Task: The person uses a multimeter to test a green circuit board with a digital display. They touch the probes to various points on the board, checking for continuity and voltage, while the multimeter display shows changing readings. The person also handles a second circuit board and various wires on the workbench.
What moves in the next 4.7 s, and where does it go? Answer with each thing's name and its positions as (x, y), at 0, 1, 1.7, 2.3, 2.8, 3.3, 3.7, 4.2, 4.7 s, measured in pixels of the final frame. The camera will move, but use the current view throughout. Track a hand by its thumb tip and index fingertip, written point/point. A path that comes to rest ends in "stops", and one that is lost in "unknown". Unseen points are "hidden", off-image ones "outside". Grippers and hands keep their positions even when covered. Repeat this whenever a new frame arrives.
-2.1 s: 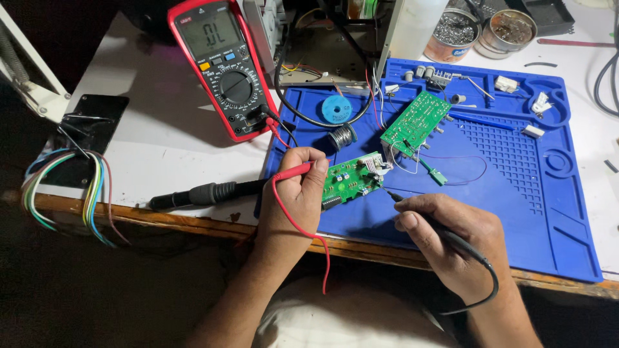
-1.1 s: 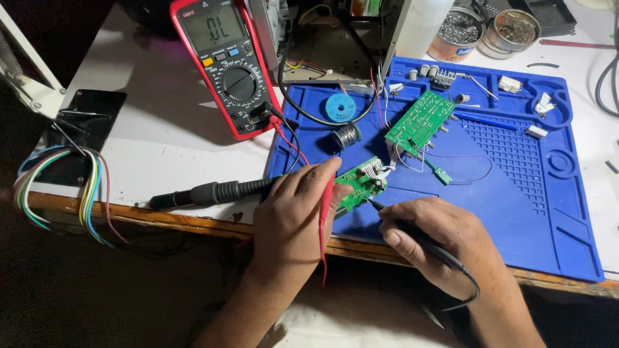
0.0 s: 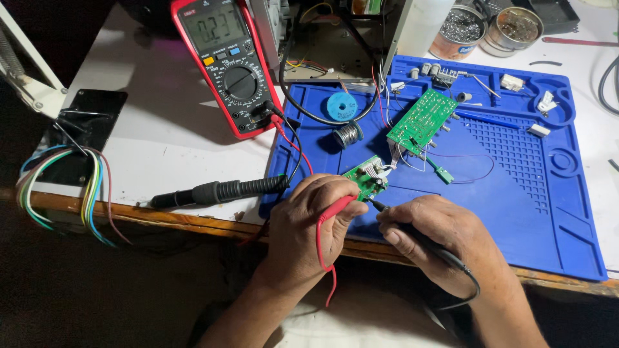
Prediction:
left hand: (363, 206)/(352, 193) (360, 209)/(352, 195) (352, 206)/(351, 194) (356, 211)/(353, 194) (359, 211)/(353, 195) (360, 211)/(352, 195) (360, 211)/(353, 195) (349, 208)/(349, 194) (347, 208)/(350, 196)

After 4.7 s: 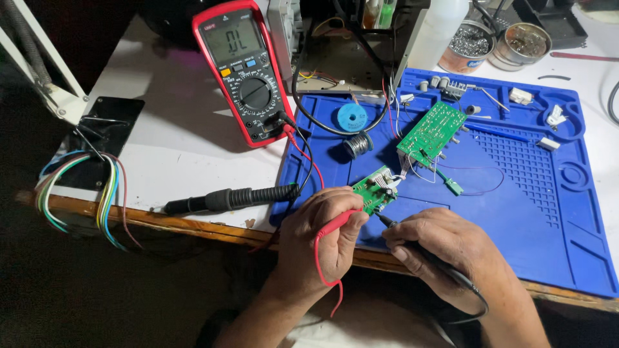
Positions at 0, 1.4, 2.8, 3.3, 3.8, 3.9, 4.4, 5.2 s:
red multimeter probe: (338, 221) (343, 225) (344, 228) (343, 236) (353, 245) (353, 246) (356, 250) (364, 257)
left hand: (358, 218)/(360, 206) (366, 216)/(360, 207) (369, 217)/(360, 208) (369, 230)/(361, 214) (379, 235)/(365, 216) (382, 235)/(366, 216) (385, 236)/(368, 218) (388, 236)/(370, 225)
right hand: (397, 249)/(387, 242) (395, 246)/(391, 235) (394, 245)/(394, 223) (401, 243)/(410, 228) (399, 243)/(407, 227) (399, 243)/(407, 228) (398, 244)/(405, 226) (398, 241)/(402, 221)

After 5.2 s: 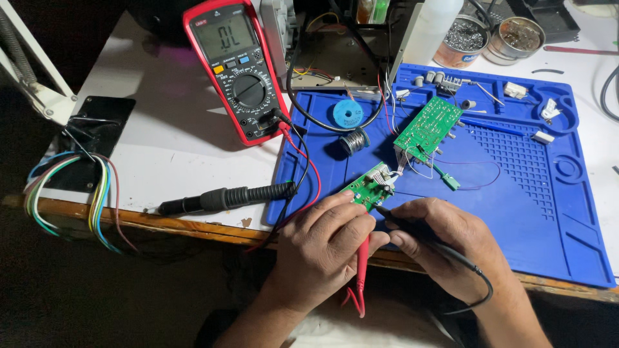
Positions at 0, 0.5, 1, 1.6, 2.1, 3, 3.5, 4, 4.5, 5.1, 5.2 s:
red multimeter probe: (363, 254) (362, 256) (361, 253) (340, 239) (340, 237) (341, 238) (338, 237) (340, 237) (341, 238) (341, 243) (343, 246)
left hand: (387, 233)/(369, 222) (386, 232)/(368, 223) (385, 231)/(367, 222) (363, 225)/(357, 212) (364, 222)/(358, 211) (367, 222)/(358, 211) (363, 221)/(355, 211) (368, 223)/(359, 210) (367, 221)/(357, 212) (364, 226)/(358, 216) (370, 227)/(360, 217)

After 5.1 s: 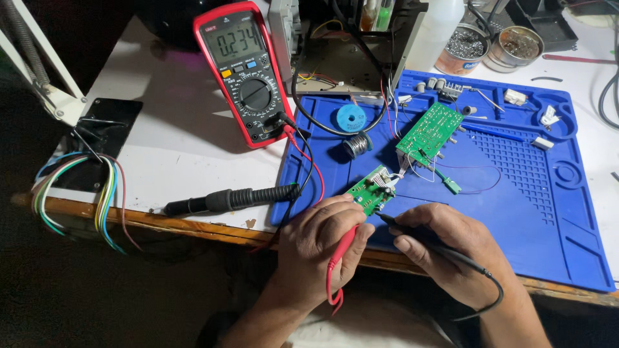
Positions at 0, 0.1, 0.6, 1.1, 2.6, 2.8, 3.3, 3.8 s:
red multimeter probe: (344, 244) (346, 247) (352, 249) (352, 250) (311, 255) (314, 247) (311, 244) (305, 250)
black multimeter probe: (427, 240) (426, 239) (424, 238) (423, 238) (428, 257) (428, 256) (421, 258) (419, 260)
left hand: (368, 227)/(361, 217) (373, 228)/(364, 218) (378, 227)/(366, 219) (378, 227)/(366, 219) (333, 249)/(333, 233) (340, 239)/(340, 227) (335, 237)/(336, 221) (329, 244)/(331, 226)
right hand: (400, 243)/(403, 226) (399, 243)/(403, 225) (398, 244)/(399, 223) (398, 241)/(398, 222) (400, 249)/(402, 235) (400, 246)/(401, 226) (395, 253)/(395, 231) (394, 256)/(396, 236)

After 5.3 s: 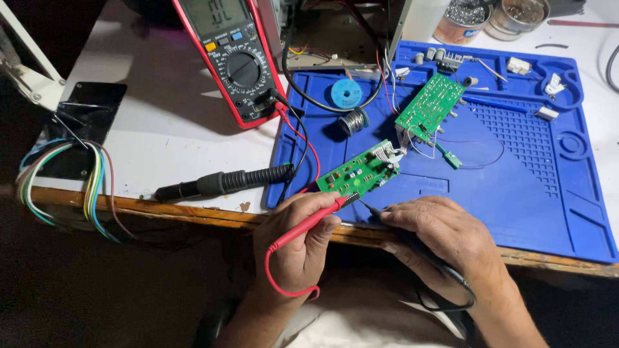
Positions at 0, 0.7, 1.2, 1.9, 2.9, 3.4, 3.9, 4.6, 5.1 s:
red multimeter probe: (308, 223) (314, 198) (313, 200) (312, 200) (312, 198) (299, 211) (326, 219) (396, 241) (382, 261)
black multimeter probe: (414, 242) (415, 242) (416, 242) (416, 241) (417, 241) (424, 238) (447, 221) (455, 220) (448, 220)
green circuit board with digital display: (359, 173) (359, 173) (359, 173) (359, 173) (359, 173) (359, 173) (362, 175) (390, 202) (392, 203)
left hand: (333, 221)/(332, 198) (338, 198)/(343, 193) (337, 199)/(341, 197) (336, 198)/(341, 196) (336, 197)/(342, 197) (321, 206)/(330, 180) (324, 219)/(339, 194) (402, 276)/(394, 281) (384, 272)/(389, 279)
right hand: (386, 243)/(385, 222) (386, 242)/(385, 223) (388, 244)/(387, 223) (388, 241)/(387, 220) (388, 241)/(389, 222) (399, 240)/(400, 218) (428, 222)/(419, 202) (430, 216)/(427, 191) (426, 208)/(421, 190)

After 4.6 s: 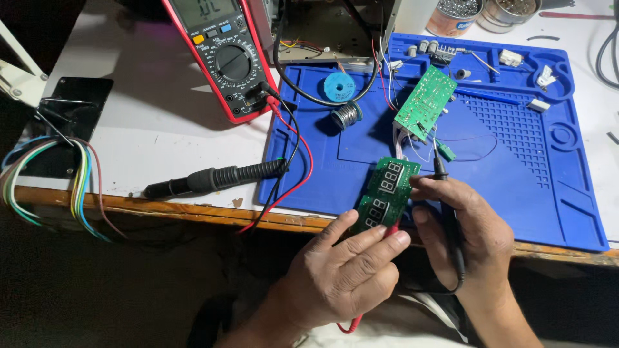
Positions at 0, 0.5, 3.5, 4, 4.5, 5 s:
red multimeter probe: (390, 234) (376, 254) hidden hidden hidden (339, 213)
black multimeter probe: (448, 213) (441, 212) (427, 216) (428, 214) (428, 213) (437, 211)
green circuit board with digital display: (384, 195) (386, 197) (357, 173) stops
left hand: (395, 269)/(388, 274) (378, 265)/(383, 272) (175, 223)/(173, 213) unknown
right hand: (423, 209)/(420, 184) (420, 201)/(414, 183) (402, 212)/(398, 188) (403, 209)/(399, 186) (407, 211)/(402, 187) (412, 210)/(421, 174)

